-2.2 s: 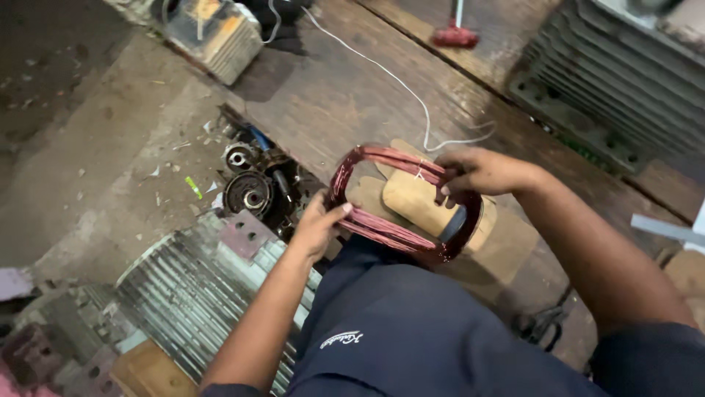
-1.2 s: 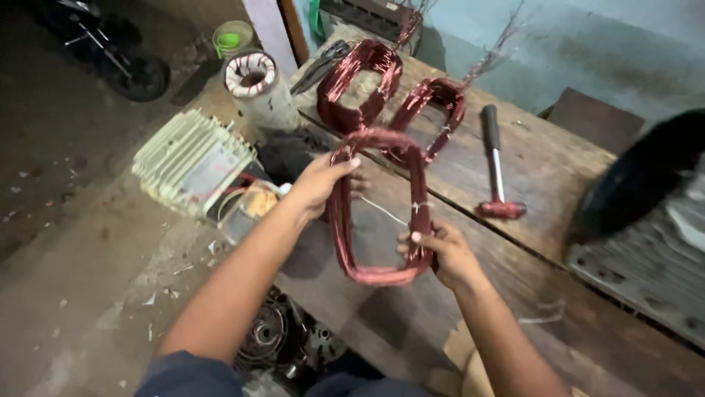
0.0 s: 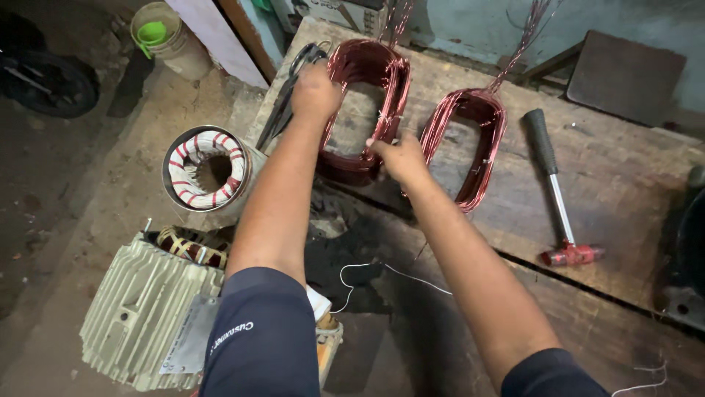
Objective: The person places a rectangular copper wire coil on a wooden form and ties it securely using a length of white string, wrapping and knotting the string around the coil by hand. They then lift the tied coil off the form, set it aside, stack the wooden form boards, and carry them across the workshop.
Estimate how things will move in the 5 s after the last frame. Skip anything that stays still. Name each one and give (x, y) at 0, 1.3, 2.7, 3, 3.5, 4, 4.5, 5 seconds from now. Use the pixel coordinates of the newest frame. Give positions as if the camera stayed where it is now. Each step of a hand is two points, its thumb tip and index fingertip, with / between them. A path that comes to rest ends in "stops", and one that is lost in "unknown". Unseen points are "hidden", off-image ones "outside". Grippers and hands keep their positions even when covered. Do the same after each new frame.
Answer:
copper wire coil: (367, 104) (374, 143) (366, 112) (364, 109) (371, 101) (368, 106) (369, 110) (357, 143)
left hand: (335, 79)/(328, 56) (377, 227)/(364, 176) (346, 93)/(318, 74) (343, 83)/(322, 64) (341, 68)/(329, 56) (340, 69)/(326, 54) (350, 82)/(323, 58) (559, 181)/(519, 141)
right hand: (368, 143)/(374, 142) (439, 282)/(457, 227) (472, 151)/(474, 132) (466, 157)/(468, 138) (456, 167)/(457, 148) (456, 179)/(456, 160) (473, 219)/(472, 198) (559, 347)/(578, 300)

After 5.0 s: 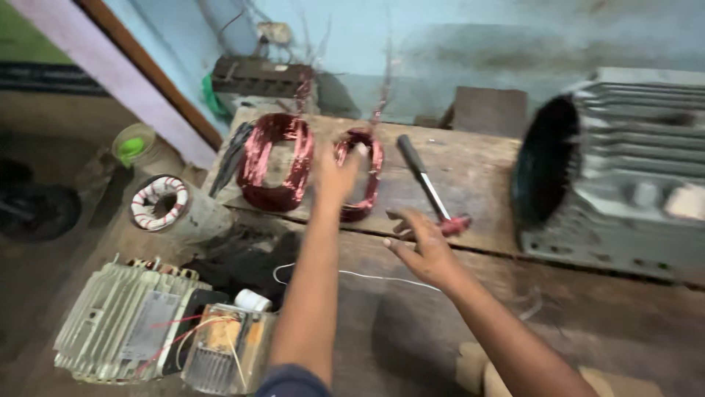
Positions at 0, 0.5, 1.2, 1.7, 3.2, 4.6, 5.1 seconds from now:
wooden form board with black-taped block: (490, 373) (490, 373) (490, 373) outside outside outside outside
left hand: (364, 146)/(338, 130) (481, 342)/(535, 329) outside/(591, 383) outside outside outside outside
right hand: (386, 243)/(391, 211) outside/(501, 349) outside/(641, 370) outside outside outside outside

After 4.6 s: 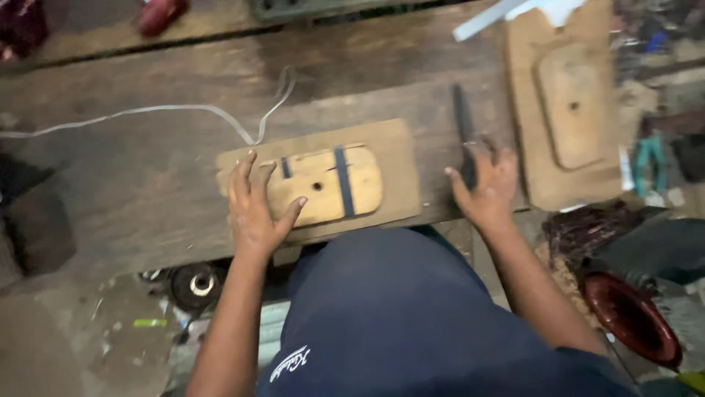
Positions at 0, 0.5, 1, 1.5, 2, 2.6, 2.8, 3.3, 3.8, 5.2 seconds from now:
wooden form board with black-taped block: (317, 186) (269, 167) stops
wooden form board with green-marked block: (572, 107) (572, 107) (557, 109) (479, 146) (377, 176) (356, 182) (357, 184) (356, 185) (336, 179) (319, 183)
left hand: (303, 200)/(270, 164) (512, 85)/(515, 38) (529, 60)/(519, 16) (415, 159)/(369, 114) (337, 223)/(277, 218) (317, 230)/(255, 222) (319, 230)/(257, 221) (316, 230)/(256, 225) (253, 234)/(239, 212) (242, 232)/(226, 211)
right hand: (451, 173)/(470, 145) (587, 198)/(617, 191) (577, 198)/(602, 184) (544, 160)/(588, 136) (435, 138)/(465, 83) (422, 146)/(448, 87) (423, 149)/(451, 90) (425, 147)/(451, 92) (414, 143)/(427, 101) (409, 151)/(417, 112)

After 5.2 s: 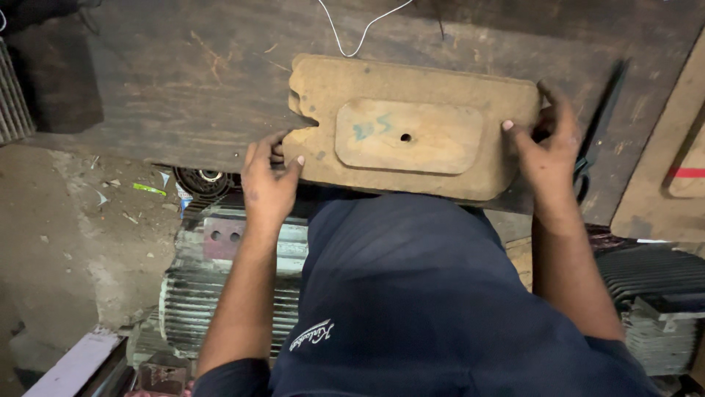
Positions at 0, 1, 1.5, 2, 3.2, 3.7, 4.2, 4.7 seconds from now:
wooden form board with green-marked block: (405, 137) (419, 149) (419, 149) (419, 149) (419, 149) hidden hidden hidden
wooden form board with red-taped block: (677, 165) (677, 165) (677, 165) outside (623, 155) (431, 176) (401, 150) (410, 139)
left hand: (299, 160)/(287, 132) (421, 105)/(430, 48) (626, 52)/(632, 36) (686, 82)/(686, 74) (580, 82)/(563, 16) (352, 195)/(301, 189) (328, 169)/(270, 158) (298, 159)/(286, 142)
right hand: (509, 128)/(543, 85) (562, 141)/(638, 89) (690, 323)/outside (632, 168)/(681, 126) (621, 220)/(674, 211) (500, 158)/(593, 100) (480, 141)/(572, 86) (513, 127)/(563, 79)

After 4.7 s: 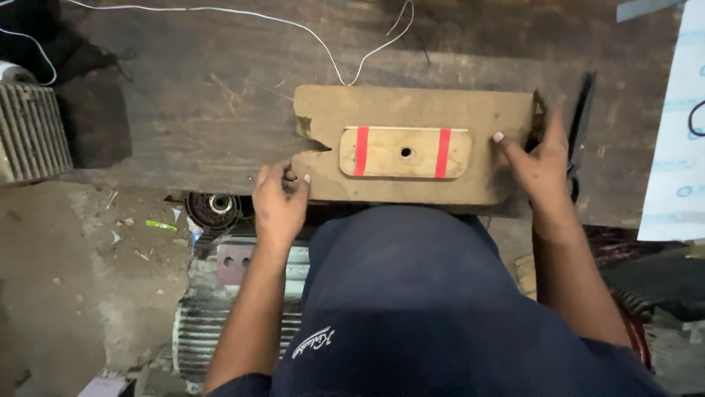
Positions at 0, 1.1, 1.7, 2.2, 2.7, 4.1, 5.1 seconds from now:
wooden form board with red-taped block: (405, 152) (404, 154) (404, 152) (417, 146) (436, 135) (483, 248) outside
left hand: (304, 177)/(293, 162) (305, 175)/(293, 164) (305, 175)/(292, 162) (321, 188)/(295, 190) (420, 169)/(390, 169) (438, 262)/(396, 242) (644, 314)/(691, 286)
right hand: (500, 137)/(539, 92) (500, 142)/(532, 101) (499, 139)/(532, 98) (411, 105)/(408, 70) (423, 83)/(418, 51) (484, 251)/(517, 175) (686, 335)/outside

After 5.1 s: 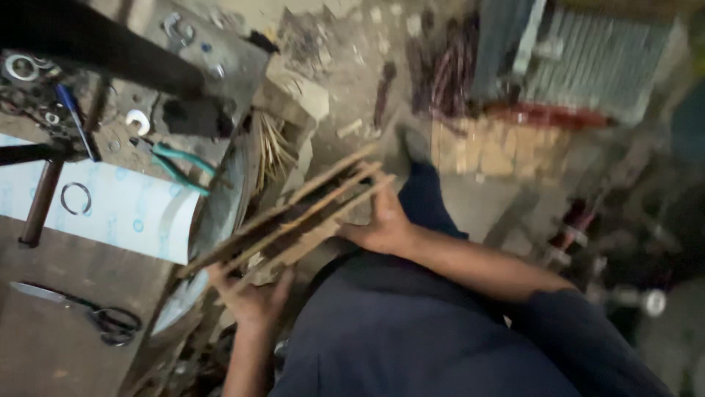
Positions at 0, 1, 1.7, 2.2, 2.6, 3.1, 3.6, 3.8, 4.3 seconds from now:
wooden form board with black-taped block: (281, 212) outside outside outside outside outside outside outside outside
wooden form board with green-marked block: (295, 224) hidden outside outside outside outside outside outside outside
wooden form board with red-taped block: (311, 238) hidden outside outside outside outside outside outside outside
left hand: (292, 265)/(228, 246) outside outside outside outside outside outside outside outside
right hand: (338, 227)/(356, 171) outside outside outside outside outside outside outside outside

